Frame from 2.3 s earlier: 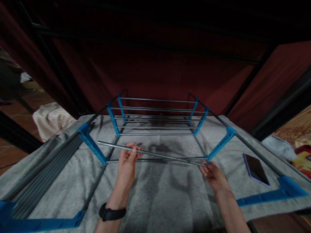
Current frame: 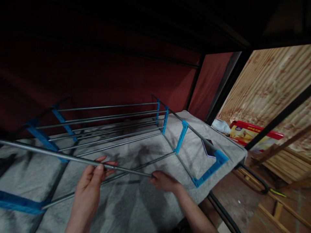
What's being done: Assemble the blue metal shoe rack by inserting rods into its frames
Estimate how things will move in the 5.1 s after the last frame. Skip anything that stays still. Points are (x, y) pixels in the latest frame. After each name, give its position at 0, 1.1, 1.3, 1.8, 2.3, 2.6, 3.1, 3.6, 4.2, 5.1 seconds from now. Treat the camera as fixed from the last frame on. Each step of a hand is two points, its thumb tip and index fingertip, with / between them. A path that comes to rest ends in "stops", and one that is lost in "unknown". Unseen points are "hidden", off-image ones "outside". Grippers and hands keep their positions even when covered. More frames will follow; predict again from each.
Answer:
gray metal rod: (100, 165) (126, 166) (133, 167) (132, 164) (128, 161) (121, 163) (125, 166) (126, 168) (123, 176) (101, 169)
left hand: (104, 165)/(106, 160) (102, 169)/(102, 169) (88, 171)/(87, 171) (71, 180)/(69, 165) (80, 190)/(89, 160) (83, 188)/(95, 160) (93, 178)/(98, 167) (102, 178)/(107, 168) (111, 184)/(119, 175) (99, 173)/(61, 165)
right hand: (151, 179)/(153, 184) (179, 159)/(180, 156) (183, 160)/(184, 157) (183, 158)/(184, 156) (180, 161)/(180, 157) unknown

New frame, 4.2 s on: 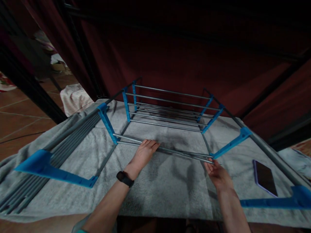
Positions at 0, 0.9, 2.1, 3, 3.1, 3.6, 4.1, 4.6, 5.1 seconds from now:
gray metal rod: (161, 148) (155, 134) (170, 116) (160, 140) (159, 142) (161, 148) (166, 147) (166, 140) (153, 130)
left hand: (155, 149)/(160, 146) (157, 136)/(145, 118) (165, 140)/(166, 137) (140, 145)/(146, 142) (140, 146)/(146, 143) (141, 148)/(147, 146) (144, 141)/(145, 134) (146, 131)/(138, 123) (161, 136)/(161, 131)
right hand: (212, 164)/(213, 160) (204, 160)/(207, 161) (186, 156)/(184, 154) (209, 151)/(209, 148) (214, 150)/(213, 148) (220, 153)/(222, 153) (223, 164)/(226, 163) (216, 163)/(220, 163) (197, 161)/(198, 160)

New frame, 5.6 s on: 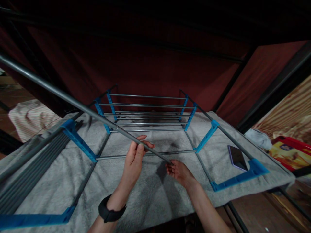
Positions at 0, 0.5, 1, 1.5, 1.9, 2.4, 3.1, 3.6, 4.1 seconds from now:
gray metal rod: (125, 134) (130, 130) (155, 122) (156, 140) (152, 149) (149, 154) (152, 153) (156, 151) (157, 153)
left hand: (142, 145)/(144, 138) (144, 145)/(145, 137) (144, 147)/(147, 141) (144, 152)/(147, 146) (142, 156)/(146, 152) (142, 158)/(145, 155) (125, 156)/(125, 155) (117, 153)/(111, 149) (111, 156)/(107, 154)
right hand: (171, 162)/(169, 162) (164, 165)/(162, 165) (170, 161)/(167, 159) (179, 155)/(177, 152) (189, 148)/(189, 146) (193, 146)/(193, 145) (196, 147)/(197, 151) (199, 151)/(200, 150) (199, 152)/(199, 150)

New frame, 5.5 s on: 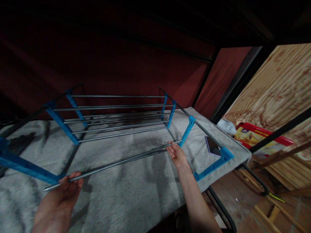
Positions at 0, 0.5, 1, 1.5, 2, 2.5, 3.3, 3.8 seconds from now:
gray metal rod: (129, 159) (128, 160) (124, 159) (130, 156) (130, 155) (130, 153) (134, 154) (133, 155)

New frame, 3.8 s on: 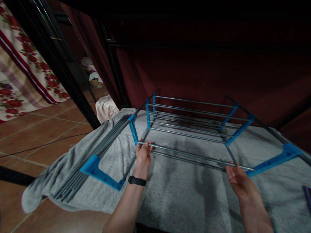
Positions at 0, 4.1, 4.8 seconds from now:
left hand: (149, 144)/(144, 141) (160, 192)/(173, 186) (84, 183)/(89, 177)
right hand: (235, 167)/(238, 167) (210, 172)/(211, 167) (193, 185)/(190, 174)

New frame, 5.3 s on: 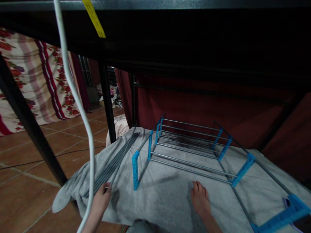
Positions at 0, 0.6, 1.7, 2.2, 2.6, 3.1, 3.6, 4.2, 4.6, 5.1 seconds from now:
gray metal rod: hidden (194, 165) (181, 174) (186, 175) (184, 175) (183, 174) (185, 174) (181, 173) (182, 174) (186, 177)
right hand: (194, 193)/(192, 183) (208, 178)/(206, 174) (228, 185)/(233, 186) (237, 189)/(243, 190) (234, 188)/(237, 187) (225, 186)/(227, 185) (217, 183)/(219, 183) (209, 182)/(211, 182) (205, 183)/(208, 183) (205, 185)/(205, 184)

